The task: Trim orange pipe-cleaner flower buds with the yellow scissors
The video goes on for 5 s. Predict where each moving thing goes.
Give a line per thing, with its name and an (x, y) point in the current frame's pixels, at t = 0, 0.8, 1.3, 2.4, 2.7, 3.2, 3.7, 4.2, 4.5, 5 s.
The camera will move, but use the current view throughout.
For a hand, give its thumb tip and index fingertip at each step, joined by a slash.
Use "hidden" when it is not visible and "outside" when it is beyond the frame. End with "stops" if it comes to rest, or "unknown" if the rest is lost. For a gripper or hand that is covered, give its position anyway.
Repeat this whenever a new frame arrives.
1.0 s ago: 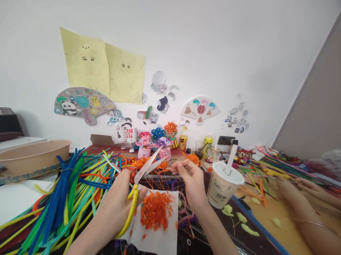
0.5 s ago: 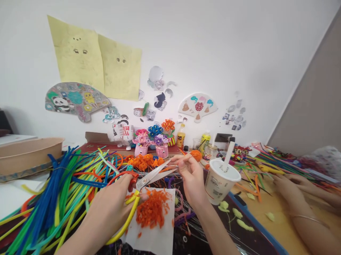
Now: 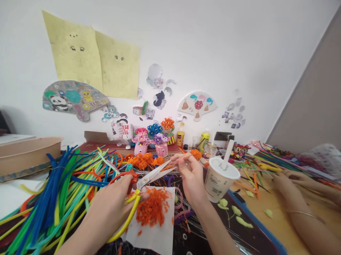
left hand: (140, 191)/(131, 195) (136, 192)/(130, 191) (138, 193)/(131, 194) (139, 192)/(130, 199) (137, 192)/(128, 202) (137, 191)/(128, 201) (137, 194)/(130, 199) (137, 196)/(129, 204) (139, 196)/(133, 200) (138, 195)/(131, 198)

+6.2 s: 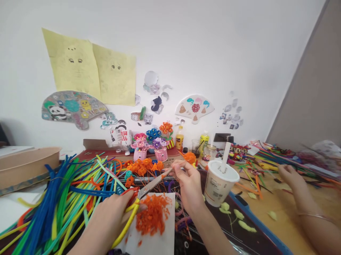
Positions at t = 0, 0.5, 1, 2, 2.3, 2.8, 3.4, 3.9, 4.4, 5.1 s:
yellow and red handled scissors: (139, 196) (139, 196) (139, 196) (137, 195) (135, 195) (126, 185) (131, 186) (139, 193) stops
orange pipe-cleaner flower with stems: (189, 159) (192, 161) (193, 161) (194, 162) (195, 161) (201, 159) (199, 160) stops
left hand: (140, 202)/(132, 209) (137, 204)/(133, 205) (139, 201)/(131, 206) (137, 198)/(130, 209) (131, 203)/(126, 205) (121, 193)/(116, 181) (130, 191)/(126, 193) (131, 202)/(132, 196) (131, 202)/(132, 203) (133, 202)/(129, 209)
right hand: (174, 164)/(175, 169) (175, 163)/(176, 168) (176, 163)/(175, 168) (177, 162)/(177, 168) (176, 162)/(178, 170) (181, 159)/(182, 169) (181, 160)/(182, 168) (180, 162)/(181, 167) stops

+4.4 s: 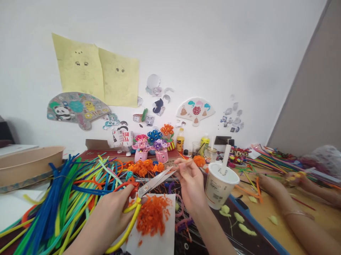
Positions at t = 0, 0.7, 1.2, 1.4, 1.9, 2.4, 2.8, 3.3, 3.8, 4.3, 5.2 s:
yellow and red handled scissors: (140, 194) (139, 193) (134, 188) (138, 192) (139, 194) (139, 194) (139, 195) (132, 187) (136, 186) (128, 183) (136, 188)
orange pipe-cleaner flower with stems: (199, 161) (198, 161) (200, 161) (201, 161) (199, 161) (200, 161) (200, 162) (197, 163) (191, 162) (181, 164) (186, 146)
left hand: (132, 201)/(132, 202) (133, 201)/(130, 208) (136, 199)/(130, 194) (139, 200)/(134, 198) (142, 201)/(132, 207) (141, 200)/(131, 209) (141, 199)/(130, 211) (134, 196)/(133, 199) (132, 203)/(131, 193) (128, 188)/(122, 192) (122, 200)/(128, 191)
right hand: (181, 162)/(182, 168) (181, 163)/(181, 167) (182, 160)/(182, 168) (181, 160)/(181, 169) (179, 163)/(182, 170) (181, 162)/(182, 170) (181, 161)/(182, 168) (172, 166)/(176, 175) (168, 165)/(170, 169) (163, 159)/(162, 164) (177, 156)/(174, 161)

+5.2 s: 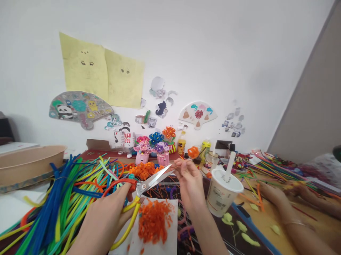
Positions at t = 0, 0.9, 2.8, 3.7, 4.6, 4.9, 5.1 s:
orange pipe-cleaner flower with stems: (193, 152) (193, 153) (194, 163) (195, 165) (194, 161) stops
left hand: (125, 205)/(130, 195) (126, 207)/(132, 203) (135, 201)/(132, 196) (134, 202)/(131, 205) (136, 201)/(131, 200) unknown

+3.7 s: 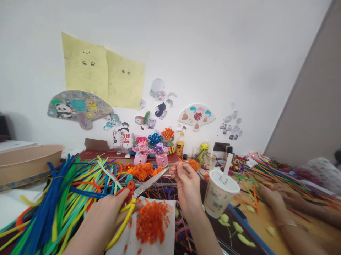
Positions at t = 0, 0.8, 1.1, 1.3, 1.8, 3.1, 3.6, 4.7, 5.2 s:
yellow and red handled scissors: (135, 196) (135, 192) (135, 193) (135, 194) (135, 196) (134, 192) (135, 193) (132, 191) (129, 188)
orange pipe-cleaner flower with stems: (193, 165) (192, 161) (192, 161) (191, 162) (191, 161) (197, 160) (195, 155) (188, 155) (189, 166)

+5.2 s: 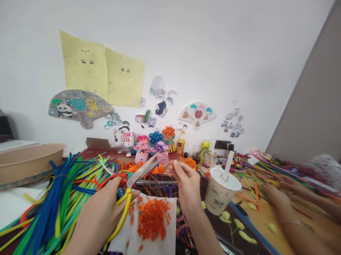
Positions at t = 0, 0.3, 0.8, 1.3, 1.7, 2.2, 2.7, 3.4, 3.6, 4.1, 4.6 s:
yellow and red handled scissors: (129, 186) (128, 186) (125, 186) (122, 184) (111, 181) (121, 184) (124, 188) (129, 193) (133, 190) (139, 196) (140, 197)
orange pipe-cleaner flower with stems: (189, 164) (187, 165) (172, 168) (182, 167) (177, 182) outside (137, 206) (131, 215) hidden hidden hidden
right hand: (174, 161)/(171, 166) (171, 162)/(169, 169) (152, 172)/(149, 174) (149, 177)/(147, 183) (163, 171)/(158, 170) (145, 211)/(140, 217) (152, 175)/(153, 183) (141, 188)/(144, 193) (145, 182)/(146, 187) (155, 182)/(154, 186) (151, 186)/(148, 189)

